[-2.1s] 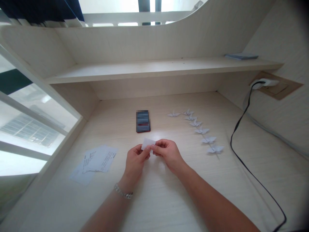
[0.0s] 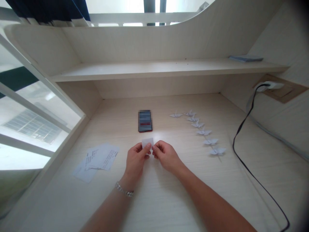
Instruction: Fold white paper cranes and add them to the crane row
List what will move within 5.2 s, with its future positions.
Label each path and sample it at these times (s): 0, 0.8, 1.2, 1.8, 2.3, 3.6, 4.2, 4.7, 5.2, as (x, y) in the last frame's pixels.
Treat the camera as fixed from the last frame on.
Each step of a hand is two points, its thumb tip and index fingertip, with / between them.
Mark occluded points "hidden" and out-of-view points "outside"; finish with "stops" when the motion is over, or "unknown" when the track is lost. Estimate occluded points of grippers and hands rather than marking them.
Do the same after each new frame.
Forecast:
small folded white paper: (148, 143) (150, 146) (154, 153) (153, 153) (147, 150) (154, 152) (153, 151) (148, 147) (153, 155)
left hand: (150, 145)/(151, 147) (153, 148)/(153, 148) (154, 149)/(153, 148) (152, 147)/(151, 148) (147, 145)/(146, 146) (153, 149)/(153, 148) (153, 148)/(151, 148) (145, 143)/(144, 142) (153, 147)/(152, 148)
right hand: (153, 147)/(154, 152) (155, 144)/(154, 145) (155, 147)/(154, 148) (157, 147)/(155, 148) (160, 148)/(159, 149) (156, 147)/(155, 148) (157, 148)/(156, 150) (156, 146)/(156, 146) (155, 150)/(155, 151)

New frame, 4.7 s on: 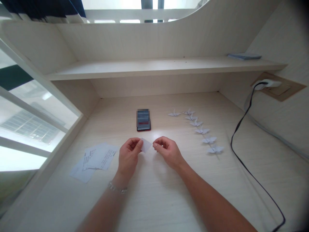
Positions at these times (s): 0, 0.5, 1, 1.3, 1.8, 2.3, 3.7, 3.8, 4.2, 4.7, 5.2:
small folded white paper: (146, 146) (151, 154) (147, 146) (154, 146) (153, 148) (151, 151) (154, 161) (156, 163) (155, 162) (155, 161) (154, 157)
left hand: (143, 142)/(142, 141) (151, 146)/(150, 147) (143, 141)/(144, 142) (154, 148)/(154, 149) (153, 148)/(152, 147) (149, 147)/(148, 145) (152, 157)/(154, 156) (154, 158)/(156, 157) (153, 157)/(155, 156) (152, 154)/(156, 152) (151, 149)/(152, 144)
right hand: (154, 145)/(154, 145) (153, 149)/(153, 150) (152, 146)/(152, 146) (155, 141)/(157, 137) (154, 144)/(155, 143) (151, 148)/(153, 147) (159, 156)/(155, 155) (159, 152)/(156, 155) (156, 157)/(155, 156) (156, 157)/(157, 156) (157, 155)/(156, 153)

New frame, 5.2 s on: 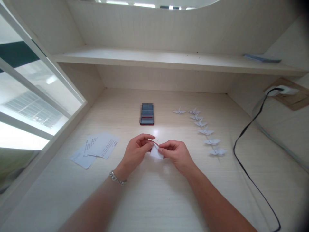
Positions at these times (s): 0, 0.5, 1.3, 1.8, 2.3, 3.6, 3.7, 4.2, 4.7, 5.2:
right hand: (159, 150)/(158, 148) (158, 150)/(158, 149) (158, 150)/(157, 149) (158, 150)/(157, 148) (158, 150)/(157, 147) (157, 151)/(156, 149) (156, 151)/(157, 149) (156, 151)/(159, 150) (156, 151)/(155, 151) (158, 151)/(157, 155)

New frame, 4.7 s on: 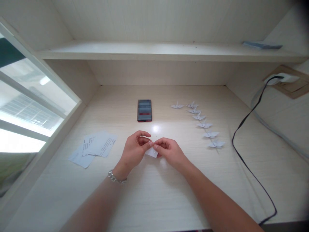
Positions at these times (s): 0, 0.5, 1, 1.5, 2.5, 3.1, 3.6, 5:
small folded white paper: (152, 151) (152, 151) (152, 150) (152, 150) (150, 149) (151, 147) (151, 145) (156, 150)
left hand: (154, 144)/(150, 137) (155, 144)/(151, 136) (155, 142)/(152, 135) (155, 143)/(150, 137) (153, 141)/(148, 136) (154, 141)/(149, 136) (153, 140)/(147, 134) (156, 144)/(156, 145)

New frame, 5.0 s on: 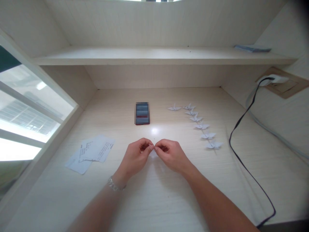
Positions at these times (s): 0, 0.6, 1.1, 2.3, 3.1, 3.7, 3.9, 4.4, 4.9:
small folded white paper: (154, 153) (154, 153) (155, 153) (162, 148) (157, 146) (151, 145) (151, 145) (154, 148) (154, 146)
left hand: (154, 147)/(154, 149) (155, 146)/(154, 147) (155, 147)/(155, 148) (148, 147)/(150, 148) (152, 148)/(153, 144) (152, 143)/(151, 139) (153, 144)/(152, 141) stops
right hand: (158, 149)/(155, 152) (159, 150)/(158, 154) (158, 148)/(157, 152) (165, 142)/(165, 145) (162, 142)/(161, 145) (156, 147)/(155, 151) (156, 147)/(155, 151) (158, 144)/(157, 145) (158, 143)/(159, 143)

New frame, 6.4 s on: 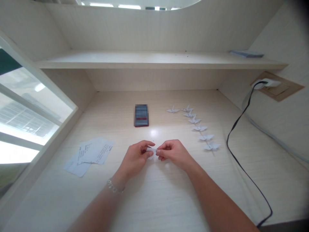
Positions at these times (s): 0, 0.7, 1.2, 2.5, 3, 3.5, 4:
left hand: (153, 153)/(155, 146) (155, 150)/(155, 146) (154, 151)/(154, 151) (156, 153)/(159, 155) (155, 152)/(158, 150) (151, 145)/(154, 145) (156, 152)/(154, 142)
right hand: (156, 152)/(157, 153) (157, 149)/(157, 149) (158, 149)/(158, 146) (158, 148)/(157, 151) (157, 149)/(156, 150) (158, 148)/(155, 148) (157, 147)/(155, 147)

